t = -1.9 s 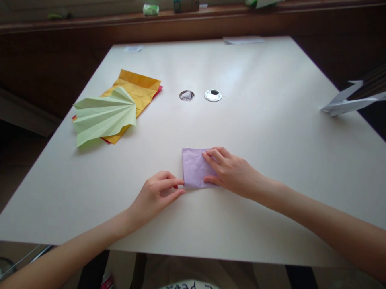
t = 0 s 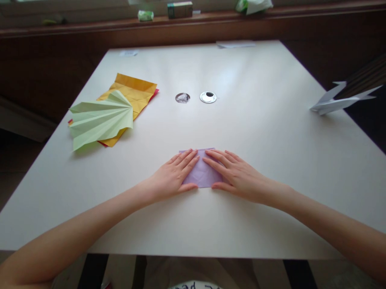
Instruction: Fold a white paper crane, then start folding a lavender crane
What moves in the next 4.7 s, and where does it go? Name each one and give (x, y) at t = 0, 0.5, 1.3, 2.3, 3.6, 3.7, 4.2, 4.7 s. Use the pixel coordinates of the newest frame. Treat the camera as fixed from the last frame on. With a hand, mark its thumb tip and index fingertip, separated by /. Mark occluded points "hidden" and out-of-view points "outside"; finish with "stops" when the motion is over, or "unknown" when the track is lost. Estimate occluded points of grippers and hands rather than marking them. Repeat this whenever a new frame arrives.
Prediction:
lavender origami paper: (200, 169) (204, 168) (210, 169) (207, 165) (210, 164) (210, 164) (210, 164) (202, 154)
left hand: (198, 188)/(199, 157) (191, 174)/(199, 156) (198, 196)/(207, 172) (191, 172)/(194, 164) (189, 170)/(193, 161) (189, 170)/(193, 161) (189, 170)/(192, 161) (185, 167)/(190, 166)
right hand: (212, 185)/(203, 158) (223, 204)/(209, 181) (220, 160)/(217, 147) (217, 166)/(212, 170) (210, 188)/(206, 187) (209, 189)/(206, 187) (210, 189)/(205, 188) (209, 183)/(203, 177)

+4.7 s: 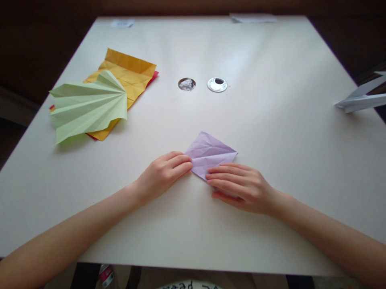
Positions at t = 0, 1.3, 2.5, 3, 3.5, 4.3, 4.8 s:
lavender origami paper: (209, 156) (206, 154) (207, 152) (207, 156) (207, 162) (205, 165) (207, 175)
left hand: (188, 171)/(193, 169) (184, 182)/(181, 164) (199, 193)/(202, 167) (200, 193)/(203, 167) (191, 180)/(197, 173) (182, 154)/(186, 148) (185, 164)/(192, 156)
right hand: (216, 191)/(209, 185) (218, 186)/(211, 183) (207, 198)/(205, 161) (217, 177)/(227, 149) (249, 144)/(242, 139) (247, 150)/(244, 137) (248, 164)/(229, 149)

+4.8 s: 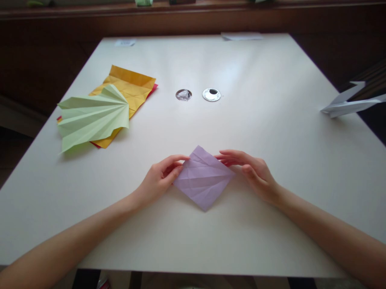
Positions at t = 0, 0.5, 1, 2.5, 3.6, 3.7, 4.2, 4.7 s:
lavender origami paper: (203, 177) (203, 172) (207, 178) (203, 180) (199, 182) (192, 177) (195, 172) (192, 174)
left hand: (182, 168)/(188, 161) (182, 167)/(190, 163) (185, 174)/(190, 157) (181, 164)/(180, 166) (177, 161)/(174, 163) (173, 155)/(170, 158) (188, 181)/(195, 164) (187, 182)/(196, 167)
right hand: (238, 166)/(222, 153) (224, 175)/(219, 155) (222, 174)/(216, 156) (221, 186)/(221, 181) (231, 160)/(232, 158) (230, 158)/(230, 157) (221, 175)/(220, 178) (213, 193)/(201, 188)

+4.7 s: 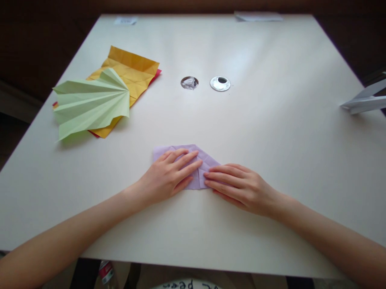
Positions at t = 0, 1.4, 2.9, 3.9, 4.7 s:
left hand: (191, 177)/(201, 162) (195, 186)/(202, 165) stops
right hand: (218, 190)/(206, 184) (212, 196)/(208, 193) (215, 200)/(209, 197) stops

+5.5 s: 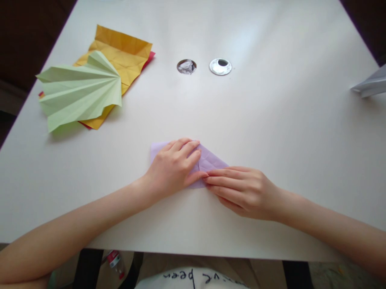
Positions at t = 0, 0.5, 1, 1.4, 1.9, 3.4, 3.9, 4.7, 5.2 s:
lavender origami paper: (200, 165) (203, 169) (203, 168) (197, 169) (188, 151) (199, 134) (217, 151) (208, 168) (204, 164)
left hand: (206, 172)/(200, 154) (206, 174)/(201, 154) (206, 174)/(200, 156) (201, 173)/(209, 159) (205, 176)/(212, 176) (183, 152)/(190, 146) (184, 138)/(187, 131) (202, 169)/(206, 152) (196, 163)/(200, 152)
right hand: (217, 191)/(210, 192) (204, 152)/(214, 142) (237, 176)/(242, 162) (248, 189)/(251, 170) (224, 152)/(230, 159) (222, 161)/(214, 155) (270, 117)/(250, 117) (232, 162)/(225, 162) (219, 181)/(214, 183)

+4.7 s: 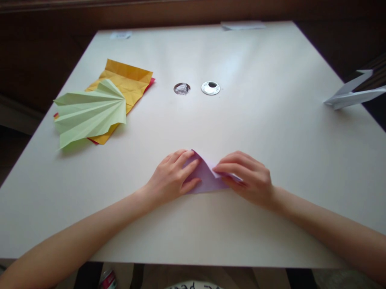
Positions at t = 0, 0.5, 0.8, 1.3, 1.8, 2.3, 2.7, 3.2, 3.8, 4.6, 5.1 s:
left hand: (198, 178)/(200, 162) (192, 172)/(195, 162) (193, 178)/(195, 162) (193, 179)/(193, 167) (193, 178)/(193, 166) (192, 177)/(197, 165) (193, 178)/(201, 162) (196, 180)/(200, 160) (199, 182)/(200, 161) stops
right hand: (222, 170)/(215, 170) (213, 188)/(209, 190) (211, 191)/(208, 192) (214, 190)/(205, 192) (213, 190)/(206, 189) (214, 190)/(206, 190) (213, 190)/(205, 190) (214, 191)/(204, 190) (215, 178)/(209, 176) (226, 175)/(227, 162) (239, 184)/(239, 169)

